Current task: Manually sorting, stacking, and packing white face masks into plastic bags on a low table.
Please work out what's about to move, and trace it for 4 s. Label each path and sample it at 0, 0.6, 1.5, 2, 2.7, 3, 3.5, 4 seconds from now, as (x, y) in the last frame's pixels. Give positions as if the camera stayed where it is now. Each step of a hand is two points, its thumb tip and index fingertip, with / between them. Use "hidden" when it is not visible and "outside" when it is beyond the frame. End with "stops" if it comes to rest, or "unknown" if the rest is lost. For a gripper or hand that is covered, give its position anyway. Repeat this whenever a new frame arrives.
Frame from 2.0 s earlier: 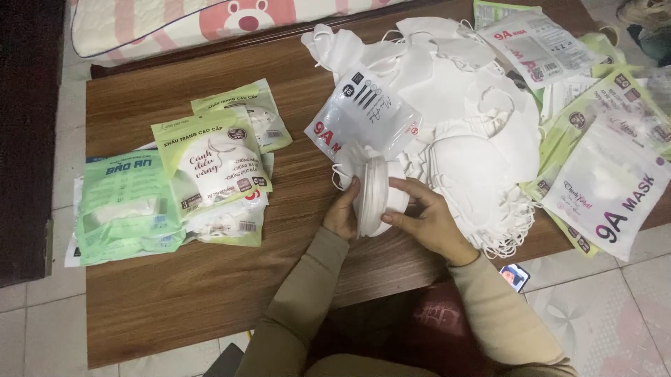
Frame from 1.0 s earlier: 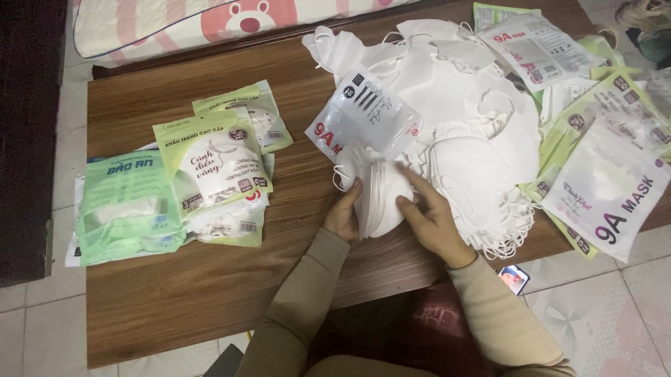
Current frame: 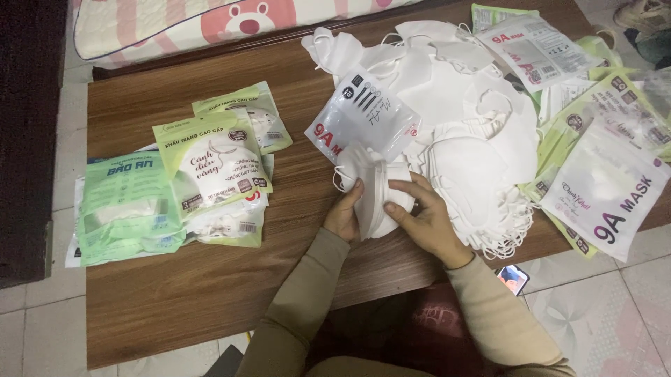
thick stack of folded white masks: (374, 197) (375, 198) (375, 197) (377, 196) (371, 182) (330, 232) (364, 223) (445, 164)
clear bag with red 9A MASK lettering: (363, 118) (363, 118) (363, 118) (363, 118) (363, 118) (363, 118) (351, 121) (357, 181)
left hand: (361, 180)/(373, 177) (360, 181)/(373, 177) (361, 180)/(372, 177) (359, 180)/(374, 177) (339, 174)/(345, 157) (344, 158)/(335, 154) (361, 151)/(363, 138) (365, 228)/(356, 206)
right hand: (385, 205)/(386, 182) (394, 200)/(391, 171) (394, 199)/(388, 171) (396, 198)/(395, 165) (411, 212)/(401, 180) (364, 262)/(355, 232) (405, 236)/(395, 214) (474, 182)/(496, 171)

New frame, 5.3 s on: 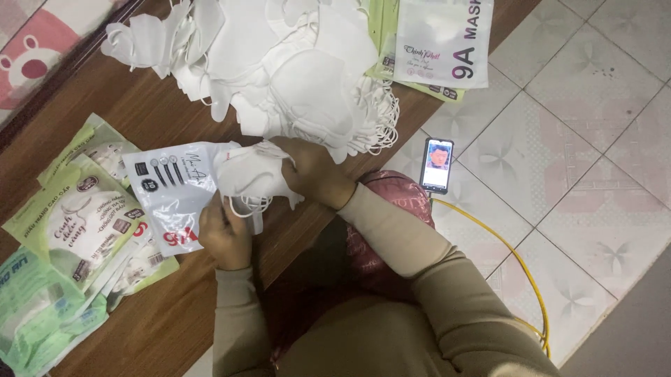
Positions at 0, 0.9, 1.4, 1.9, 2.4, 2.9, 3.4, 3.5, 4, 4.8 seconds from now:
clear bag with red 9A MASK lettering: (183, 195) (211, 180) (203, 182) (207, 176) (212, 193) (211, 229) (56, 147) (65, 143) (82, 145) (82, 145)
left hand: (224, 198)/(222, 187) (232, 192)/(228, 181) (237, 192)/(235, 179) (240, 192)/(237, 177) (275, 204)/(271, 188) (206, 245)/(191, 238) (77, 169)/(73, 141) (89, 165)/(77, 134) (232, 162)/(226, 151) (219, 158)/(221, 150)
right hand: (286, 154)/(271, 133) (261, 172)/(255, 151) (263, 192)/(273, 197) (261, 174)/(262, 175) (258, 174)/(259, 172) (254, 198)/(248, 189) (253, 195)/(247, 184) (255, 194)/(247, 183) (307, 90)/(308, 72) (288, 79)/(291, 79)

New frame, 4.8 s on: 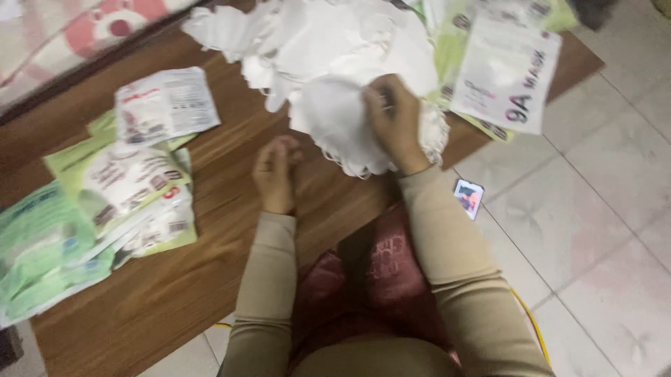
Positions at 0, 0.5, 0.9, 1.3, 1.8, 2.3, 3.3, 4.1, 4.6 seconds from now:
small stack of white masks: (338, 113) (305, 171) (307, 172) (312, 177) (312, 170) (310, 167) (316, 167) (312, 173) (309, 174)
white face mask: hidden hidden (368, 108) (332, 136) (312, 166) hidden hidden hidden hidden
white face mask: hidden hidden hidden hidden hidden (370, 119) (370, 119) (328, 145) (308, 170)
right hand: (366, 89)/(369, 90) (356, 94)/(361, 82) (387, 100)/(396, 85) (350, 109)/(355, 99) (316, 149)/(318, 136) (379, 111)/(396, 85) (389, 104)/(393, 89) (343, 116)/(343, 103) (312, 147)/(312, 133)

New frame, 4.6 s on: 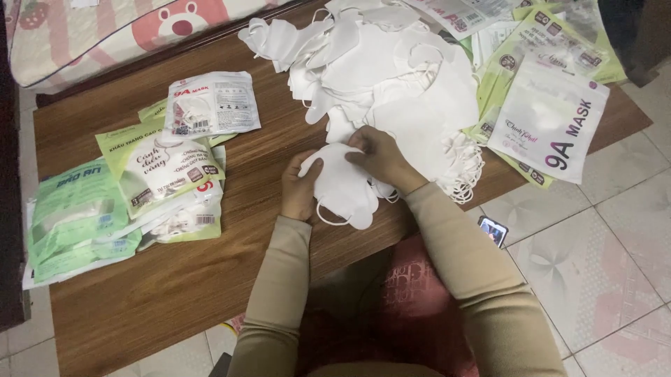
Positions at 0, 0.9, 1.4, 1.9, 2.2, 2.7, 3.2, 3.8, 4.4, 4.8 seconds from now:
white face mask: hidden (404, 137) (348, 171) hidden hidden hidden hidden hidden hidden hidden
white face mask: hidden hidden hidden hidden (406, 132) (381, 137) (339, 169) hidden hidden hidden
white face mask: hidden hidden hidden hidden hidden hidden hidden (404, 130) (342, 170) hidden
left hand: (320, 158)/(316, 152) (319, 159)/(317, 151) (304, 150)/(315, 151) (319, 159)/(314, 147) (318, 159)/(316, 151) (311, 154)/(316, 150) (315, 158)/(308, 149) (316, 159)/(315, 151) (306, 153)/(309, 150) (316, 159)/(310, 147)
right hand: (348, 158)/(350, 145) (417, 133)/(432, 116) (357, 156)/(363, 143) (398, 130)/(407, 114) (422, 130)/(440, 110) (389, 125)/(396, 118) (343, 153)/(357, 136) (430, 119)/(437, 111) (354, 144)/(356, 138) (421, 129)/(434, 109)

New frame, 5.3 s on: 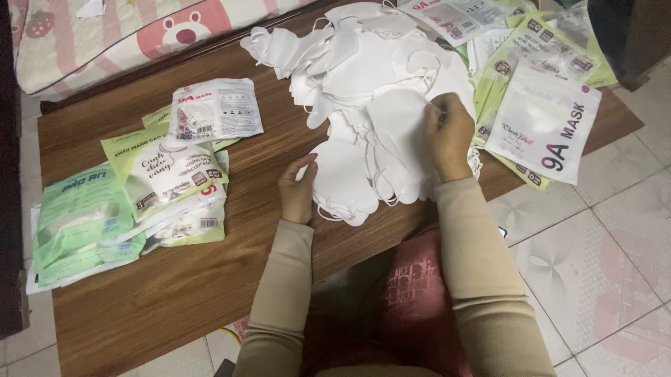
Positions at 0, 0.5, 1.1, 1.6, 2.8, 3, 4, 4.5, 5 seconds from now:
white face mask: (402, 128) (339, 177) hidden hidden hidden hidden hidden hidden hidden
white face mask: hidden hidden (400, 151) (346, 177) hidden hidden hidden hidden hidden
white face mask: hidden hidden hidden hidden (357, 169) (339, 181) hidden hidden hidden
white face mask: hidden hidden hidden hidden hidden hidden (402, 116) (338, 188) hidden
left hand: (314, 164)/(313, 156) (310, 160)/(310, 157) (316, 164)/(314, 156) (299, 155)/(313, 158) (307, 163)/(310, 155) (299, 160)/(313, 153) (310, 160)/(310, 156) (321, 163)/(317, 157) (314, 165)/(308, 159)
right hand: (430, 108)/(433, 106) (359, 152)/(356, 149) (420, 140)/(425, 129) (355, 148)/(357, 142) (372, 142)/(373, 135) (348, 148)/(349, 141) (430, 104)/(433, 99) (336, 163)/(336, 154) (395, 133)/(416, 94)

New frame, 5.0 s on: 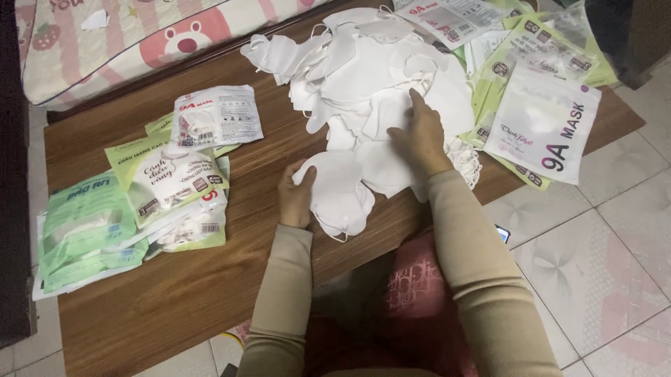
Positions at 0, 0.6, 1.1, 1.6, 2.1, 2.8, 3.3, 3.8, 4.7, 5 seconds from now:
small stack of white masks: (338, 193) (338, 194) (334, 202) (330, 198) (334, 197) (333, 193) (342, 178) (339, 184) stops
white face mask: (386, 165) (384, 150) (339, 174) (330, 180) (330, 175) (332, 187) hidden hidden hidden hidden
white face mask: hidden hidden hidden hidden hidden hidden hidden (394, 155) (395, 123) (396, 136)
left hand: (313, 167)/(307, 162) (315, 168)/(310, 163) (302, 165)/(308, 158) (291, 157)/(309, 154) (307, 165)/(305, 159) (311, 165)/(300, 157) (332, 174)/(302, 140) (327, 180)/(320, 155) (318, 169)/(317, 157) (318, 169)/(318, 158)
right hand: (393, 134)/(413, 95) (398, 162)/(395, 145) (351, 201)/(341, 189) (340, 197)/(334, 185) (343, 173)/(348, 162) (336, 183)/(345, 165) (348, 157)/(351, 132) (419, 121)/(418, 108) (425, 100)/(426, 89) (417, 111)/(415, 102)

